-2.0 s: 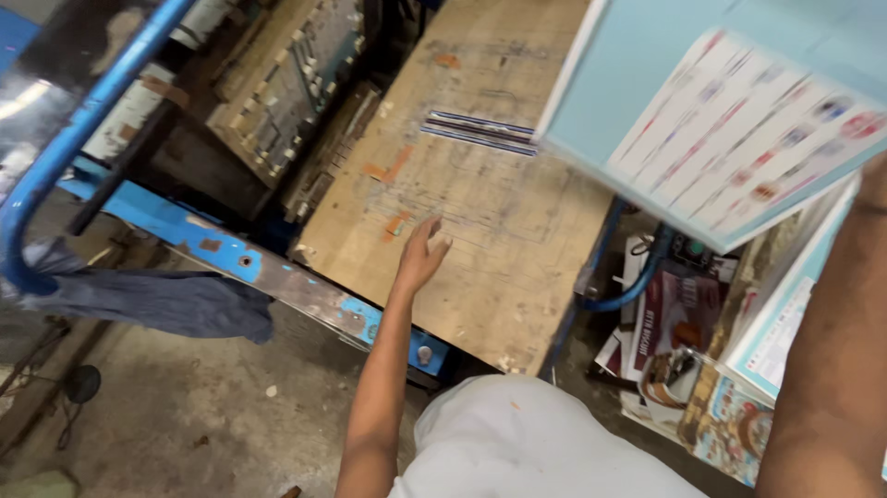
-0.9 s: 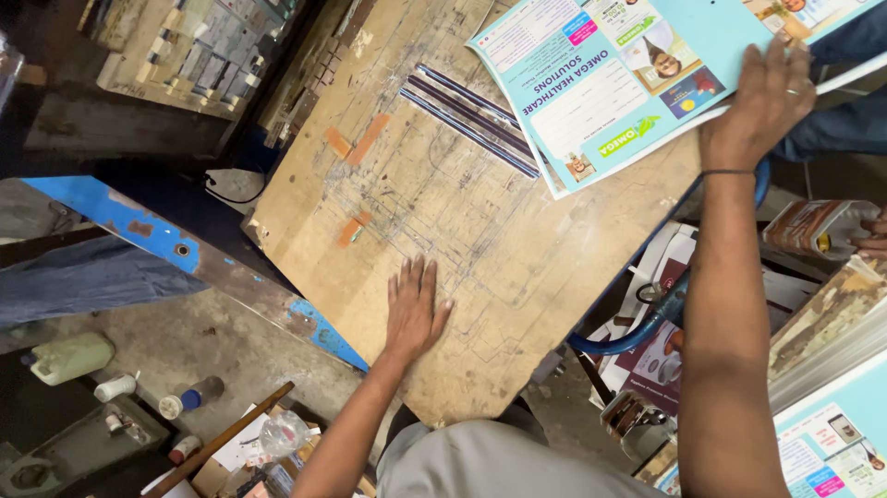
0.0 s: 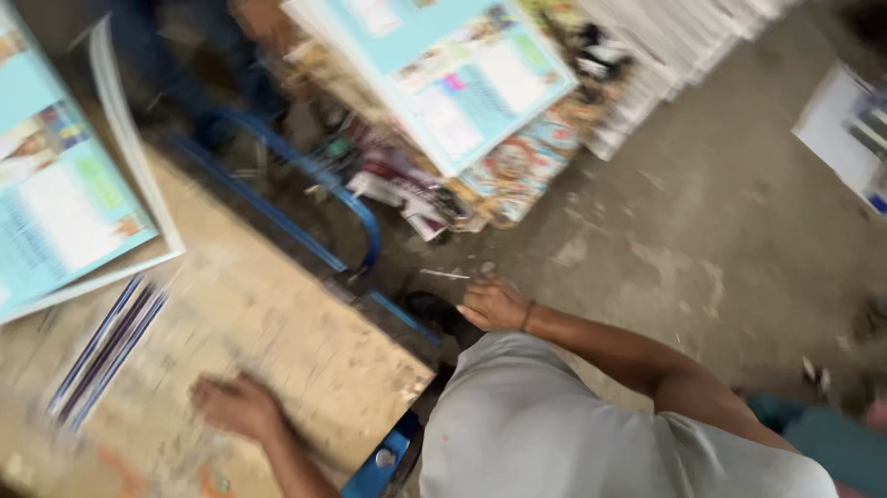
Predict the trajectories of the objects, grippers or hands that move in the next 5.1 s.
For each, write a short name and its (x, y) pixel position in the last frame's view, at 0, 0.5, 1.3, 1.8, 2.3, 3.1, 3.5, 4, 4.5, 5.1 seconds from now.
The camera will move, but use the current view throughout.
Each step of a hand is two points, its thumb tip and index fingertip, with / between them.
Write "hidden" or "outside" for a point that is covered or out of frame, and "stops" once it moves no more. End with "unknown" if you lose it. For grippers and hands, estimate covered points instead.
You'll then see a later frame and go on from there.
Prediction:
light blue printed sheet: (430, 48) (430, 48) (430, 48) (425, 11) (77, 147) (91, 357) (91, 357) (91, 357) (91, 357) hidden
dark machine lever: hidden hidden hidden hidden hidden (292, 124) (292, 124) (314, 143) (306, 133) (296, 122)
left hand: (236, 364)/(192, 371) (264, 378)/(227, 380) (406, 163)/(376, 165) (448, 105)/(418, 74) (157, 387)/(122, 376) outside (318, 403)/(277, 427) (334, 369)/(296, 378) outside (405, 363)/(386, 353)
right hand: (458, 310)/(470, 307) (511, 278)/(515, 277) (522, 75)/(538, 29) (493, 139)/(481, 93) (332, 232)/(292, 225) (281, 196)/(264, 151) (289, 187)/(282, 126) (286, 181)/(286, 156) (447, 291)/(456, 287) (442, 295)/(438, 289)

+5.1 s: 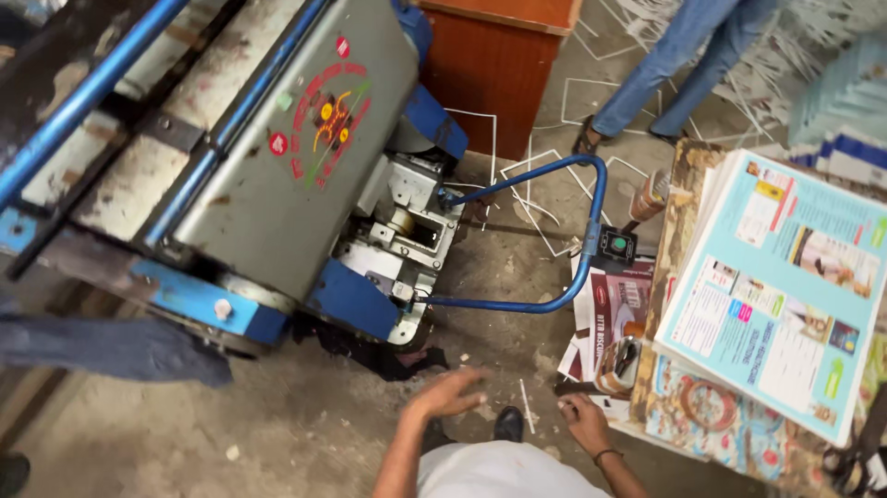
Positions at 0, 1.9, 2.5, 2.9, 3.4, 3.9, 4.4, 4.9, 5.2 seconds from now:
light blue printed sheet: hidden (422, 160) (427, 152) (426, 128) (393, 112) (422, 116) (419, 124) (401, 128) (411, 124)
left hand: (473, 378)/(474, 359) (62, 260)/outside (391, 214)/(398, 192) (271, 235)/(256, 222) (321, 300)/(287, 291) (331, 292)/(303, 282) (336, 292)/(308, 284) (335, 294)/(312, 284) (339, 290)/(315, 280)
right hand: (547, 391)/(550, 387) (448, 222)/(446, 230) (449, 189)/(440, 190) (475, 145)/(459, 152) (524, 80)/(523, 46) (536, 76)/(548, 53) (533, 77)/(540, 50) (526, 80)/(529, 52) (531, 79)/(533, 51)

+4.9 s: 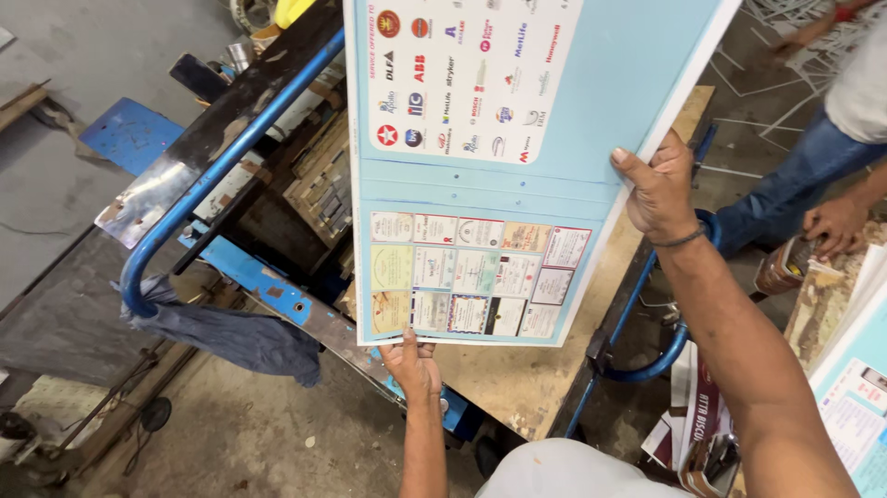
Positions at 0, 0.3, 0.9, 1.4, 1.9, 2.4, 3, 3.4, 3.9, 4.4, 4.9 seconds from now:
light blue printed sheet: (492, 180) (499, 177) (502, 186) (496, 183) (494, 194) (483, 196) (490, 195) (488, 196) (495, 196) (508, 150) (573, 183)
left hand: (410, 329)/(392, 316) (414, 326)/(395, 312) (417, 329)/(399, 317) (416, 329)/(399, 316) (413, 332)/(394, 320) (408, 337)/(387, 320) (410, 338)/(389, 322) (409, 335)/(387, 318) (408, 333)/(387, 317) (513, 241)/(510, 231) (561, 349)/(560, 321)
right hand: (616, 153)/(623, 124) (621, 152)/(627, 124) (625, 150)/(638, 124) (623, 152)/(634, 129) (618, 157)/(626, 127) (610, 165)/(612, 140) (614, 165)/(615, 140) (613, 168)/(612, 149) (622, 169)/(622, 147) (578, 342)/(572, 336) (544, 394)/(544, 389)

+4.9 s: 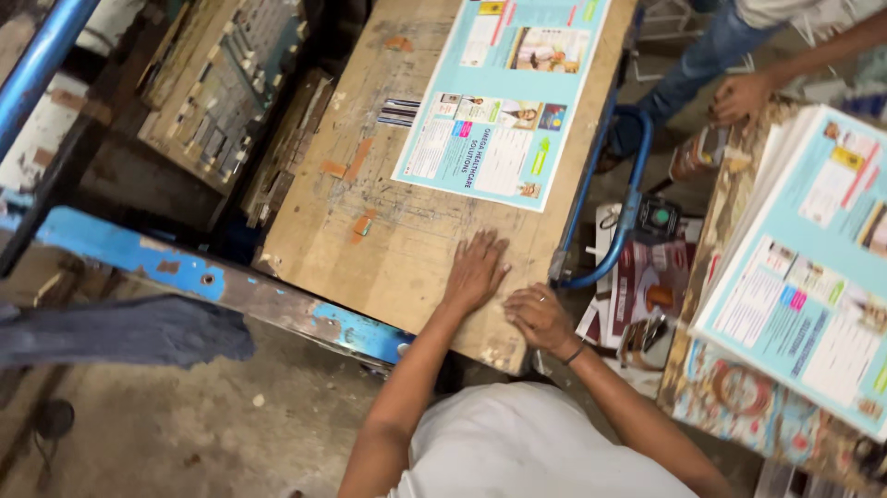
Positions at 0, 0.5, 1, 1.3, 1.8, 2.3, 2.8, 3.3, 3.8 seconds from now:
light blue printed sheet: (818, 256) (818, 256) (818, 256) (851, 277) (807, 260) (438, 99) (422, 105) stops
light blue printed sheet: hidden hidden hidden hidden (814, 300) (814, 300) (814, 300) (814, 300) (845, 272)
dark machine lever: (660, 184) (660, 184) (660, 184) (660, 184) (660, 184) (660, 184) (652, 189) (644, 195) hidden
left hand: (508, 264)/(505, 237) (473, 291)/(477, 272) (631, 309)/(649, 284) (740, 290)/(708, 274) (699, 274)/(717, 231) (369, 181)/(366, 169) (304, 204)/(295, 194) (374, 394)/(366, 393) (466, 363)/(462, 355)
right hand: (501, 312)/(501, 308) (493, 340)/(495, 343) (751, 369)/(768, 343) (741, 352)/(833, 326) (755, 353)/(797, 331) (499, 223)/(487, 194) (600, 192)/(654, 168) (622, 193)/(640, 183) (706, 271)/(762, 253)

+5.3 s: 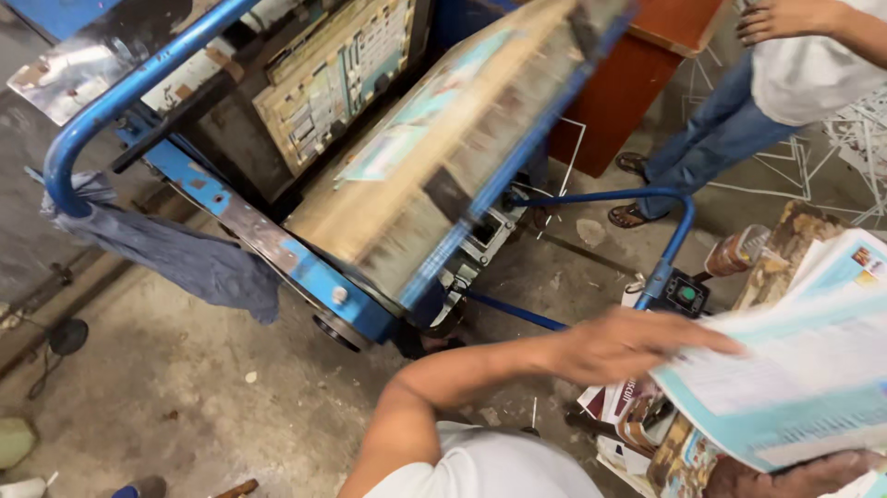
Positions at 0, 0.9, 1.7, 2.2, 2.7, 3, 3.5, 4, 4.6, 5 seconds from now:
light blue printed sheet: (790, 373) (461, 137) hidden hidden (483, 116) hidden hidden hidden hidden hidden
light blue printed sheet: hidden (664, 283) outside (873, 410) (735, 181) (586, 155) (441, 126) stops
light blue printed sheet: hidden hidden hidden hidden (832, 406) (832, 406) (832, 406) (832, 406) (884, 410) (775, 240)
left hand: (652, 361)/(717, 349) (366, 178)/(365, 180) (583, 335)/(603, 321) (771, 434)/(759, 417) (536, 241)/(548, 215) (445, 204)/(448, 192) (320, 147)/(320, 146) (482, 281)/(490, 287) (807, 424)/(796, 410) (591, 273)/(621, 244)
right hand: (762, 443)/(850, 449) (485, 243)/(488, 221) (731, 421)/(748, 400) (742, 464)/(801, 458) (674, 353)/(726, 324) (555, 279)/(548, 245) (547, 299)/(555, 288) (612, 414)/(605, 403) (750, 465)/(805, 452) (721, 380)/(785, 360)

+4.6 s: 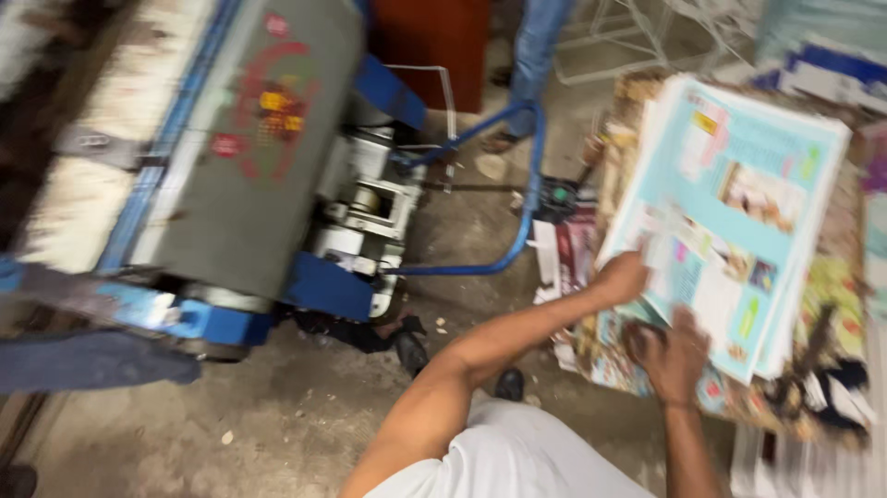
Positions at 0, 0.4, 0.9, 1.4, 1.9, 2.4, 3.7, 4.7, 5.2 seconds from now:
light blue printed sheet: (728, 228) (574, 125) (366, 130) (223, 111) hidden hidden hidden hidden hidden
light blue printed sheet: hidden (729, 256) (729, 256) (729, 256) (726, 231) (727, 227) (251, 106) stops
light blue printed sheet: hidden hidden hidden hidden hidden hidden (588, 232) (722, 217) (594, 160)
left hand: (672, 268)/(661, 259) (433, 221)/(445, 184) (286, 212)/(285, 202) (67, 227)/(68, 225) (395, 248)/(407, 235) (625, 278)/(622, 242) (180, 204)/(172, 199) (620, 271)/(606, 238) (479, 225)/(499, 190)
right hand: (642, 321)/(677, 291) (579, 265)/(619, 226) (414, 234)/(393, 211) (533, 242)/(540, 248) (629, 258)/(631, 250) (615, 319)/(647, 286) (474, 250)/(465, 237) (614, 315)/(649, 279) (596, 257)/(649, 233)

